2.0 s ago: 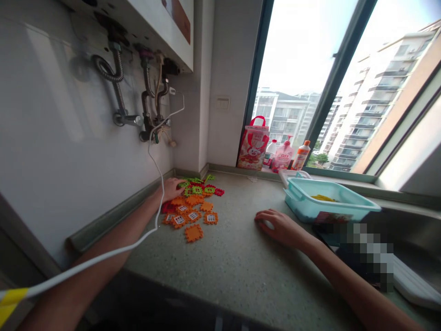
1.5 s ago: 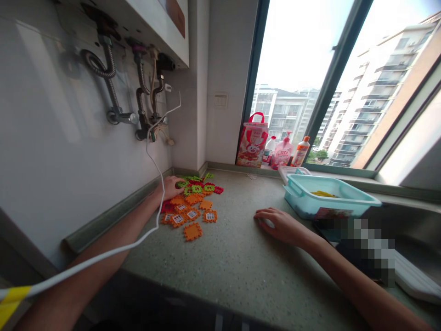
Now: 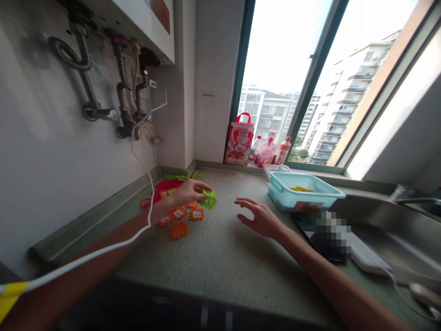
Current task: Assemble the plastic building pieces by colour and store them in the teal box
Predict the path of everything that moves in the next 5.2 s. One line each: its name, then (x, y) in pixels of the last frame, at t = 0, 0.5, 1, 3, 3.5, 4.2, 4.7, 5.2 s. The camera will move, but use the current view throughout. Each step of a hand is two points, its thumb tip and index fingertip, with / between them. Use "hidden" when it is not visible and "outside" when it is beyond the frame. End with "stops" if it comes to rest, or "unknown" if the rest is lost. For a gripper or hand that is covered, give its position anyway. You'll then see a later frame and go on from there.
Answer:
stack of green building pieces: (209, 198) (233, 220) (228, 223) stops
left hand: (206, 198)/(211, 192) (230, 219)/(232, 209) (221, 232)/(224, 217) unknown
right hand: (240, 215)/(234, 204) (236, 224)/(233, 213) (232, 233)/(230, 221) (231, 235)/(228, 219) stops

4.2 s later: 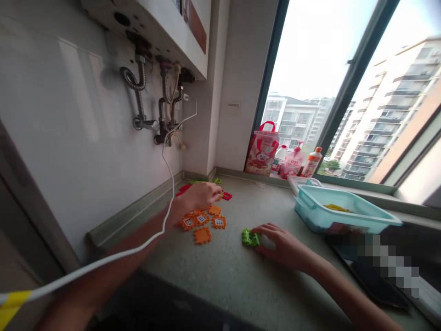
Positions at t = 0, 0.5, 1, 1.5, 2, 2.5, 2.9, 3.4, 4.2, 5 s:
stack of green building pieces: (250, 238) (250, 238) (250, 238) (255, 236) (263, 223) (254, 231) (250, 229) (256, 225) (252, 232) (250, 232)
green building pieces: (203, 195) (204, 195) (201, 195) (228, 197) (250, 231) (247, 230) (248, 230) (250, 230) hidden hidden
left hand: (217, 200)/(220, 201) (194, 202)/(208, 194) (199, 201)/(203, 194) (225, 198)/(226, 195) (251, 223)/(249, 221) (245, 236)/(247, 225) (251, 243)/(253, 223) (257, 240)/(252, 225) (247, 246)/(249, 227) (202, 189)/(205, 181)
right hand: (258, 248)/(250, 234) (258, 248)/(250, 234) (258, 249)/(250, 235) (267, 245)/(256, 233) (273, 231)/(265, 220) (263, 240)/(255, 227) (260, 240)/(253, 226) (270, 231)/(263, 219) (263, 241)/(255, 228) (258, 238)/(253, 228)

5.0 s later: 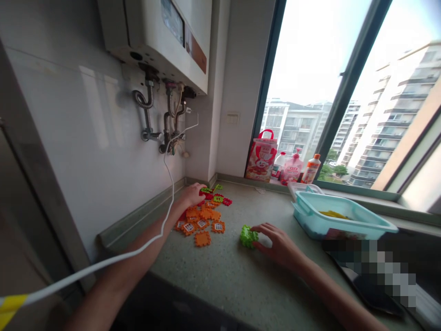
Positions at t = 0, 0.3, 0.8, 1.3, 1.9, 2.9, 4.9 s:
stack of green building pieces: (206, 190) (206, 190) (210, 186) (242, 198) (257, 219) stops
left hand: (203, 195)/(206, 188) (211, 196)/(209, 187) (210, 191)/(207, 187) (239, 198)/(233, 200) (253, 213)/(245, 217) (242, 219)/(241, 215) (198, 182)/(194, 182)
right hand: (255, 243)/(250, 233) (255, 240)/(251, 231) (259, 237)/(254, 228) (268, 226)/(263, 213) (255, 228)/(253, 218) (254, 228)/(253, 218) (252, 229)/(247, 218)

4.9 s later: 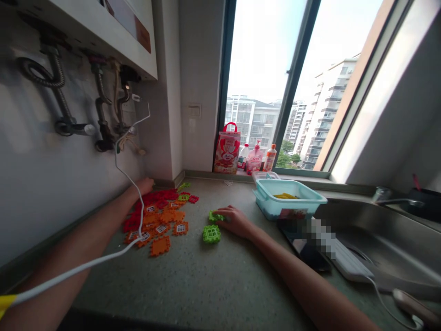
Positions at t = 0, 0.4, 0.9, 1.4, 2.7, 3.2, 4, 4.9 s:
stack of green building pieces: (216, 217) (220, 217) (222, 210) (216, 212) stops
green building pieces: hidden (194, 195) (213, 214) (212, 215) hidden hidden hidden hidden
left hand: (160, 183)/(156, 183) (192, 195)/(191, 189) (211, 209)/(208, 211) (208, 221)/(208, 218) (212, 221)/(206, 216) (213, 220)/(210, 216) (196, 202)/(195, 201) (185, 200)/(183, 201)
right hand: (217, 224)/(213, 214) (221, 223)/(216, 214) (222, 213)/(219, 206) (217, 213)/(217, 206) (226, 221)/(228, 216) (225, 222)/(226, 220) stops

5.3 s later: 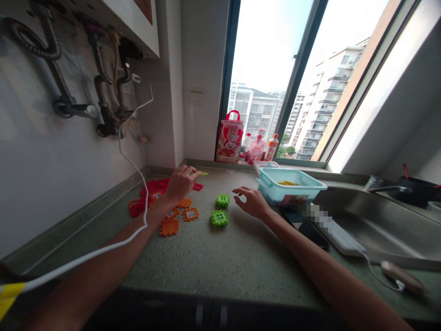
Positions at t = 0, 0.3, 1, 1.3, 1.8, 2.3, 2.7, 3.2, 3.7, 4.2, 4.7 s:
green square building piece: (202, 174) (225, 190) (224, 192) (222, 196) (223, 198) hidden hidden hidden hidden hidden hidden
light green building pieces: (187, 174) (187, 174) (187, 174) (187, 174) (187, 174) (187, 174) (187, 174) (187, 174) (196, 169) (210, 179) (217, 178)
left hand: (196, 177)/(201, 175) (213, 193)/(224, 193) (208, 196)/(209, 197) (213, 206)/(209, 202) (218, 206)/(212, 205) (193, 176)/(194, 175) (187, 177)/(182, 174) (182, 173)/(181, 174) (197, 169)/(194, 168) (211, 181)/(210, 172) (220, 180)/(215, 170)
right hand: (236, 197)/(232, 194) (227, 200)/(225, 188) (227, 198)/(224, 190) (224, 200)/(221, 194) (224, 203)/(222, 196) (234, 191)/(232, 186) (235, 190)/(233, 185) (232, 191)/(232, 184) (231, 190)/(231, 183) (234, 188)/(232, 182) (231, 196)/(229, 180)

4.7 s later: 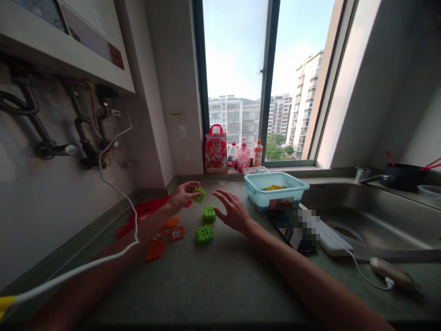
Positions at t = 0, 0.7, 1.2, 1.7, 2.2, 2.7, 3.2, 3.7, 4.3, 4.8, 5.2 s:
stack of green building pieces: (205, 234) (205, 234) (205, 234) (204, 234) (208, 235) (224, 259) (229, 265) (225, 257) (225, 254) (222, 251) (221, 249)
light green building pieces: (198, 194) (212, 200) (209, 216) (200, 229) (203, 232) hidden hidden hidden hidden hidden hidden
left hand: (203, 195)/(200, 185) (203, 222)/(205, 215) (199, 239)/(205, 240) (194, 252)/(194, 232) (198, 247)/(194, 241) (203, 247)/(201, 233) (203, 246)/(201, 232) (205, 252)/(202, 241) (207, 259)/(203, 246) (205, 260)/(204, 249) (205, 262)/(204, 250)
right hand: (214, 210)/(211, 194) (217, 208)/(217, 194) (216, 224)/(209, 211) (209, 236)/(203, 225) (209, 236)/(220, 233) (215, 262)/(224, 225) (235, 308)/(245, 259) (234, 279)/(236, 250) (227, 274)/(229, 241) (222, 268)/(225, 239) (215, 259)/(218, 235)

